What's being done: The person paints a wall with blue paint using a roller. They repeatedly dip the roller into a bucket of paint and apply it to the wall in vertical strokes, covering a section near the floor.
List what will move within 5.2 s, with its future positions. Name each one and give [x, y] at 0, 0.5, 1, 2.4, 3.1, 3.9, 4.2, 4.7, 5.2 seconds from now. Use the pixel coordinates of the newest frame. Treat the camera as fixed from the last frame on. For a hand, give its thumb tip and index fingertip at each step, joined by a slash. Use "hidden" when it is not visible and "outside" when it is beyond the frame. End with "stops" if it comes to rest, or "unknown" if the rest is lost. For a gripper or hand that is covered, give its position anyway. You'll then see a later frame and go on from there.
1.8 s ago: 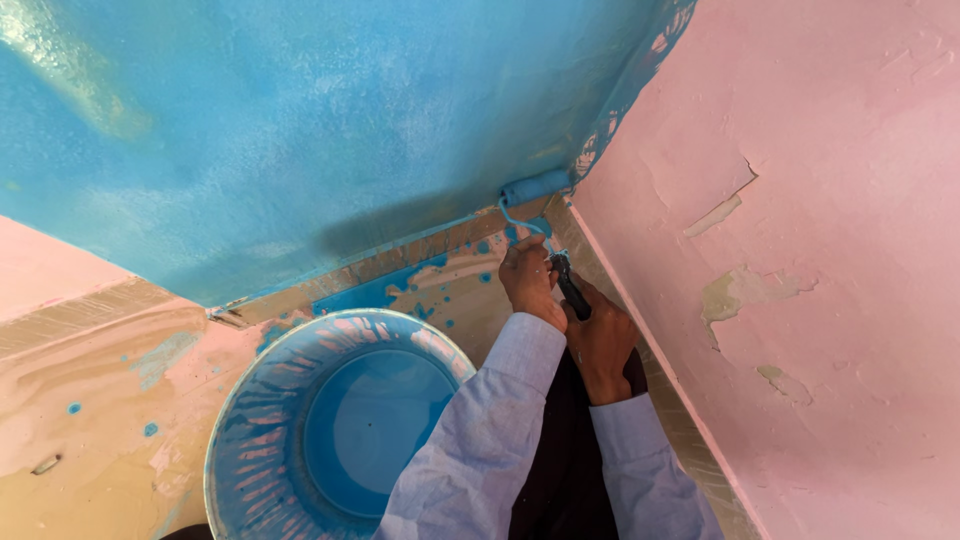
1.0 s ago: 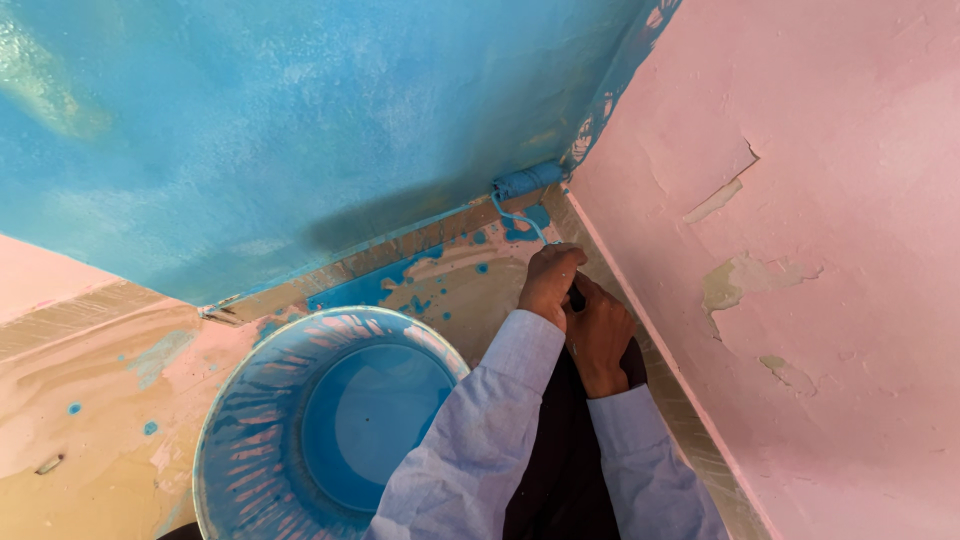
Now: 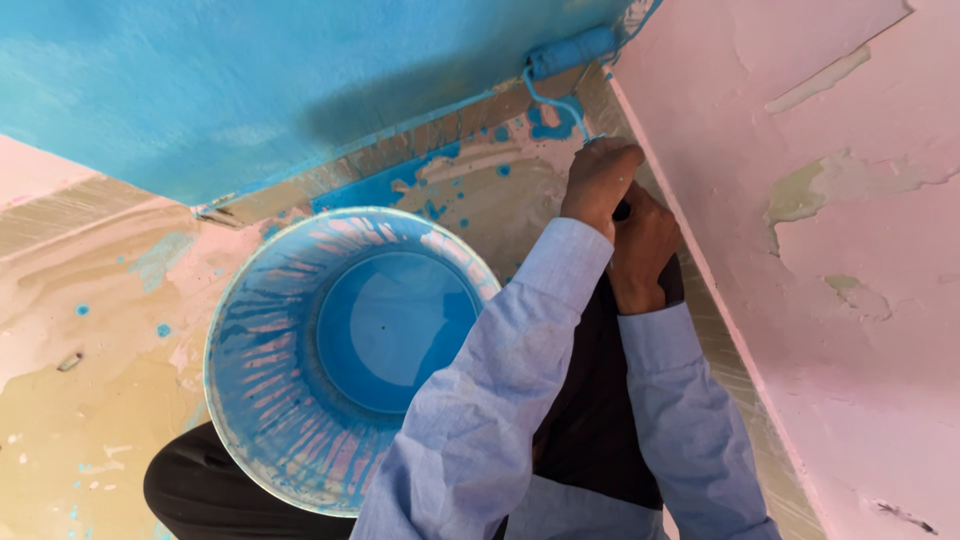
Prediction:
small blue paint roller with black handle: [571, 52] [561, 56] [552, 67] [564, 62] [566, 64] [571, 57] [568, 63] [568, 66] [589, 26]
left hand: [636, 156]/[637, 160] [632, 151]/[634, 149] [623, 160]/[626, 156] [615, 159]/[616, 151] [618, 162]/[619, 155] [621, 163]/[623, 156] [621, 163]/[622, 154] [620, 161]/[621, 154] [607, 147]/[609, 137]
right hand: [602, 198]/[617, 186] [596, 196]/[612, 201] [588, 198]/[606, 209] [590, 200]/[607, 178] [592, 202]/[606, 183] [593, 199]/[611, 179] [595, 201]/[610, 181] [596, 204]/[609, 183] [598, 197]/[621, 166]

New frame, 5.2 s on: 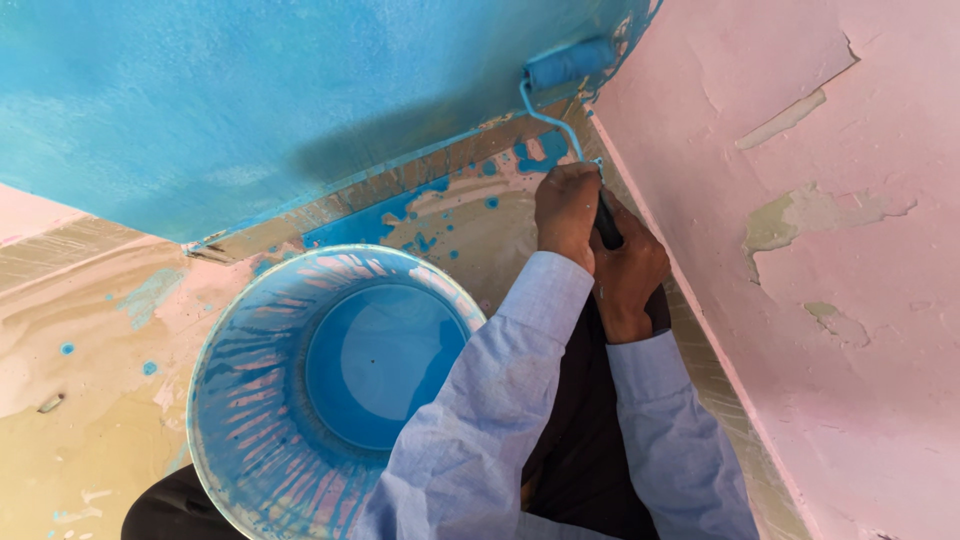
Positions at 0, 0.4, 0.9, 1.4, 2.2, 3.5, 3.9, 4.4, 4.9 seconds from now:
small blue paint roller with black handle: [570, 64] [589, 26] [550, 100] [573, 62] [555, 99] [559, 94] [560, 86] [584, 47] [552, 107]
right hand: [588, 224]/[609, 194] [588, 207]/[615, 176] [582, 227]/[597, 204] [590, 223]/[610, 193] [586, 227]/[602, 204] [590, 228]/[607, 203] [589, 226]/[609, 203] [598, 212]/[617, 187] [589, 228]/[608, 204]

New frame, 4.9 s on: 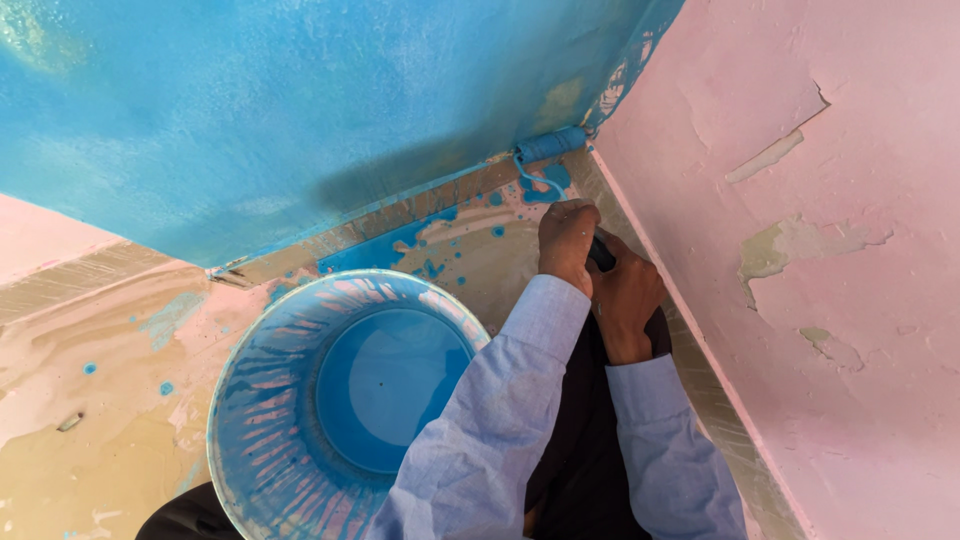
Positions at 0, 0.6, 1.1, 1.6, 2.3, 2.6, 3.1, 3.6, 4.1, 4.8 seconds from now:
small blue paint roller with black handle: [550, 144] [592, 79] [589, 87] [579, 97] [545, 148] [555, 134] [550, 142] [562, 129] [561, 122] [555, 133]
right hand: [587, 256]/[605, 233] [602, 237]/[623, 206] [602, 241]/[626, 210] [598, 244]/[615, 216] [586, 260]/[603, 236] [589, 256]/[606, 234] [589, 260]/[603, 233] [601, 260]/[604, 236] [605, 262]/[604, 237] [595, 262]/[606, 237]

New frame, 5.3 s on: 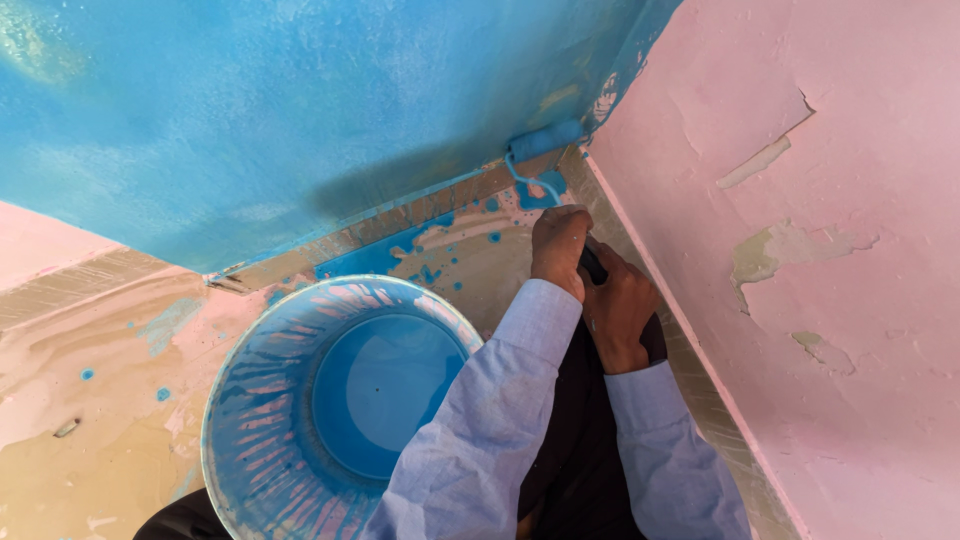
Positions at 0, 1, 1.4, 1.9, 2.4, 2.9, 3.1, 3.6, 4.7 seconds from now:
small blue paint roller with black handle: [546, 141] [541, 147] [536, 146] [527, 151] [525, 147] [517, 152] [516, 151] [510, 160] [542, 136]
left hand: [585, 220]/[583, 211] [585, 217]/[582, 213] [587, 220]/[586, 212] [586, 220]/[584, 212] [632, 232]/[638, 219] [627, 251]/[631, 236] [628, 250]/[630, 234] [625, 244]/[625, 231] [622, 238]/[624, 226]
right hand: [580, 264]/[594, 244] [576, 265]/[592, 245] [573, 264]/[587, 241] [575, 267]/[585, 244] [563, 269]/[583, 267] [555, 274]/[578, 280] [555, 274]/[577, 280] [555, 277]/[576, 284] [572, 274]/[591, 283]

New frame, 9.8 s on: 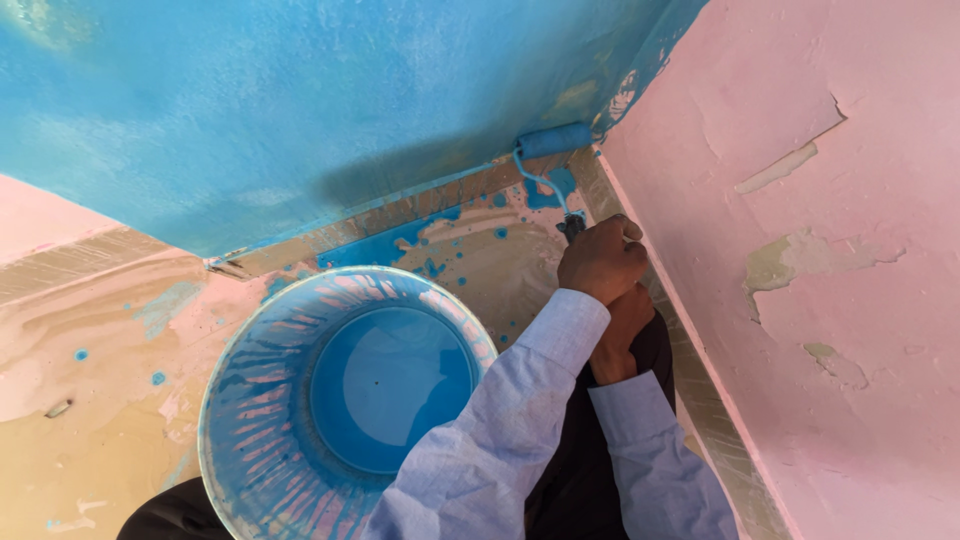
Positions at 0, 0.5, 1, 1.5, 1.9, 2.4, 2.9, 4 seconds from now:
small blue paint roller with black handle: [555, 139] [577, 105] [582, 99] [576, 110] [578, 108] [572, 119] [555, 152] [573, 124]
right hand: [592, 277]/[602, 290] [599, 259]/[609, 264] [602, 256]/[614, 261] [600, 260]/[612, 269] [599, 262]/[610, 273] [597, 264]/[609, 280] [591, 273]/[605, 286] [600, 266]/[610, 280]

